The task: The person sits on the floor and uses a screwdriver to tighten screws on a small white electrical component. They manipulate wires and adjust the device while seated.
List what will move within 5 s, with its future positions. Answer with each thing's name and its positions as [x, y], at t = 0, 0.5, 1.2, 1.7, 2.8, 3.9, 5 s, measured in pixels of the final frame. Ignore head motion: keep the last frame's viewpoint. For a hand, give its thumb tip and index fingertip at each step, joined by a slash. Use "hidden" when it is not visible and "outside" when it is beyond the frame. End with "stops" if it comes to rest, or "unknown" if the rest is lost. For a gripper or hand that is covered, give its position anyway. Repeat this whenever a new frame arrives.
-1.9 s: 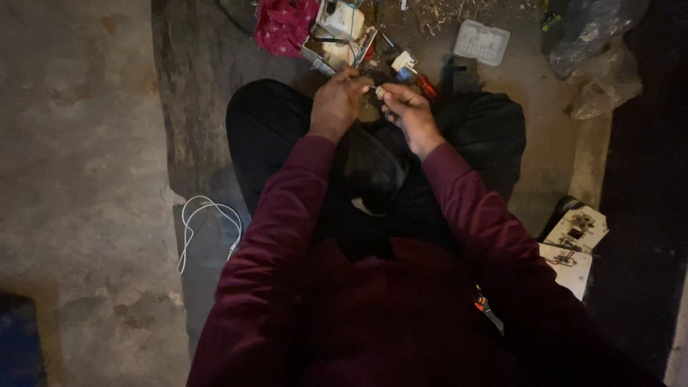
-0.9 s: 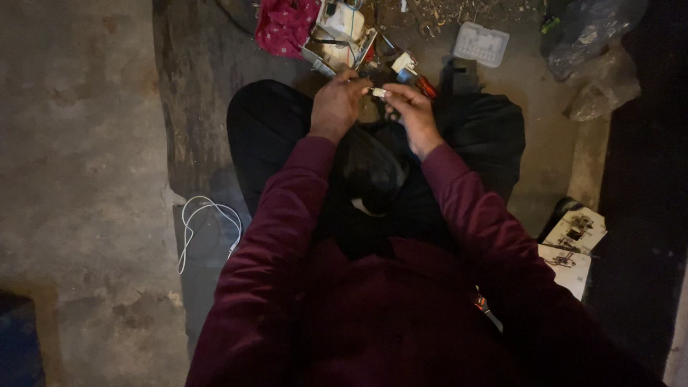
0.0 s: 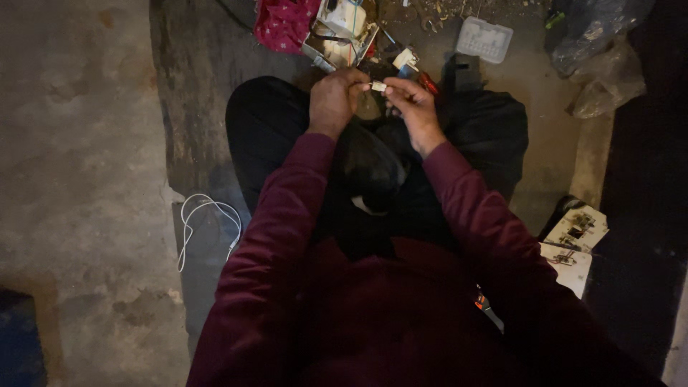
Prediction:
right hand: [388, 92]/[385, 83] [382, 91]/[383, 79] [382, 92]/[383, 80] [384, 86]/[379, 79] [386, 83]/[381, 76] [382, 88]/[378, 80] [363, 107]/[363, 89]

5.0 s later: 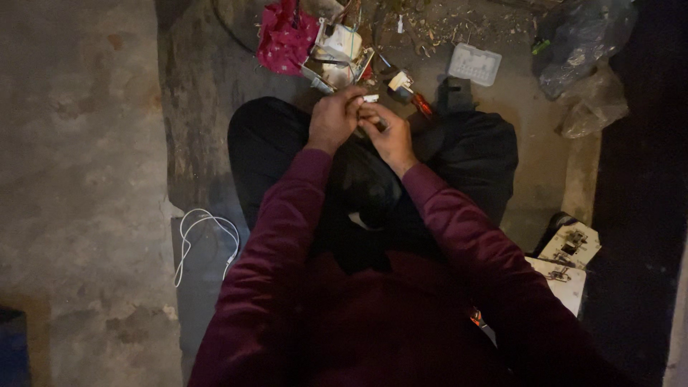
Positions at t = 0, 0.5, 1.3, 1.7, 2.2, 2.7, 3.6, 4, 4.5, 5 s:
small white wire connector: [371, 98] [371, 96] [373, 96] [373, 97] [375, 95] [359, 79] [354, 80] stops
left hand: [361, 98]/[363, 89] [362, 96]/[364, 86] [365, 99]/[370, 84] [365, 100]/[368, 90] [369, 101]/[374, 86] [366, 84]/[365, 84] [352, 77]/[356, 67] [348, 87]/[356, 79] [349, 83]/[357, 83] [352, 84]/[355, 88]
right hand: [362, 123]/[362, 106] [371, 112]/[371, 102] [376, 108]/[377, 101] [377, 109]/[378, 102] [378, 102]/[377, 97] [371, 104]/[388, 79] [367, 95]/[367, 87] stops

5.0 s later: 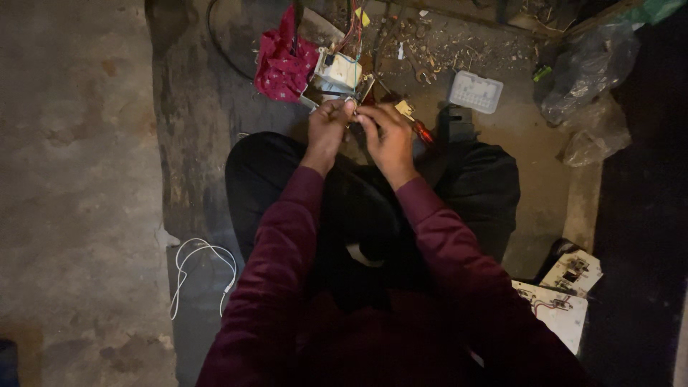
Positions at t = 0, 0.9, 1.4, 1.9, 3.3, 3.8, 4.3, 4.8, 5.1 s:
left hand: [350, 104]/[352, 108] [350, 108]/[352, 106] [348, 103]/[351, 94] [343, 102]/[352, 99] [343, 103]/[347, 98] [343, 101]/[349, 101] stops

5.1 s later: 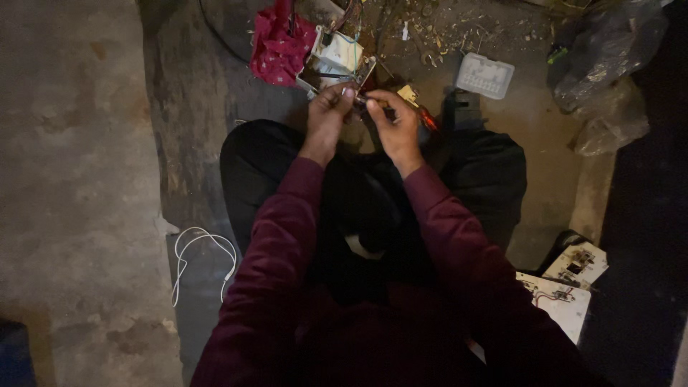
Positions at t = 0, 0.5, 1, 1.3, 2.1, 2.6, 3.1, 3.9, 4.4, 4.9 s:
small white wire connector: [347, 92] [354, 95] [352, 96] [364, 109] [362, 112] [364, 121] [365, 124] [365, 119] [368, 120] [370, 116]
left hand: [351, 92]/[357, 87] [360, 98]/[362, 91] [357, 100]/[355, 87] [368, 117]/[364, 103] [358, 117]/[349, 92] [362, 124]/[361, 98] [361, 127]/[367, 109] [369, 128]/[372, 115] [373, 127]/[369, 115] [368, 123]/[368, 110]
right hand: [370, 103]/[371, 95] [370, 100]/[370, 99] [365, 110]/[367, 101] [371, 115]/[372, 102] [365, 125]/[369, 110] [382, 107]/[376, 105] [375, 113]/[373, 115] [371, 117]/[367, 117] stops

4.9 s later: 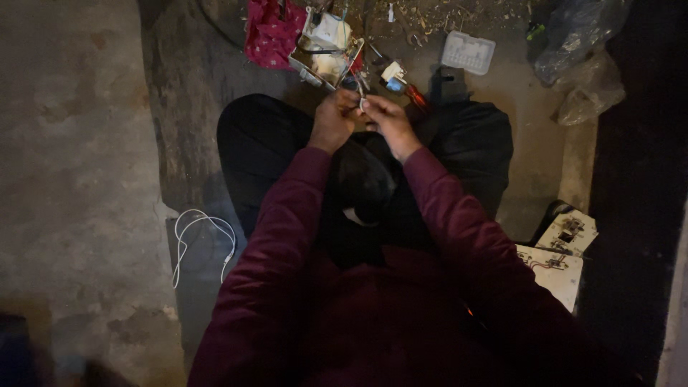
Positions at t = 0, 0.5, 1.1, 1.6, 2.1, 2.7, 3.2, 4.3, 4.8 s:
left hand: [361, 111]/[360, 97] [357, 113]/[355, 95] [355, 114]/[358, 99] [357, 107]/[360, 95] [357, 107]/[357, 96] [357, 100]/[359, 98] [351, 95]/[360, 97] [357, 98]/[360, 96] [355, 103]/[356, 100]
right hand: [367, 106]/[361, 101] [365, 109]/[361, 98] [364, 112]/[361, 101] [361, 114]/[359, 98] [365, 112]/[365, 96] [362, 110]/[364, 95] [361, 111]/[360, 91] [362, 109]/[362, 90] [375, 107]/[372, 91]

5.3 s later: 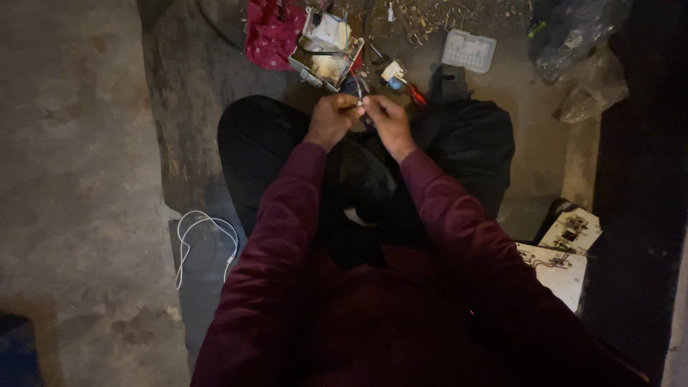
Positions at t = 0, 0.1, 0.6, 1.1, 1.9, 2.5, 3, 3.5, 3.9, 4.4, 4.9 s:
small white wire connector: [360, 103] [360, 105] [367, 111] [373, 97] [408, 103] [415, 97] [417, 93] [416, 90] [416, 75] [443, 57] [421, 43]
white plastic device housing with circuit board: [326, 49] [326, 49] [326, 49] [326, 49] [340, 61] [342, 65] [341, 64] [342, 64] [346, 63] [352, 66] [367, 92]
left hand: [364, 111]/[362, 104] [364, 112]/[363, 106] [368, 120]/[365, 111] [365, 113]/[352, 94] [348, 99]/[350, 79] [354, 105]/[353, 87] [351, 100]/[351, 85] [358, 107]/[357, 90] [354, 108]/[351, 89] [348, 91]/[344, 60] outside
right hand: [366, 101]/[362, 103] [365, 105]/[362, 103] [372, 106]/[368, 107] [374, 105]/[377, 100] [417, 93]/[411, 94] [425, 84]/[415, 89] [427, 82]/[418, 87] [423, 79]/[414, 79] [408, 78]/[418, 66] [439, 50]/[437, 61] [424, 50]/[421, 40]

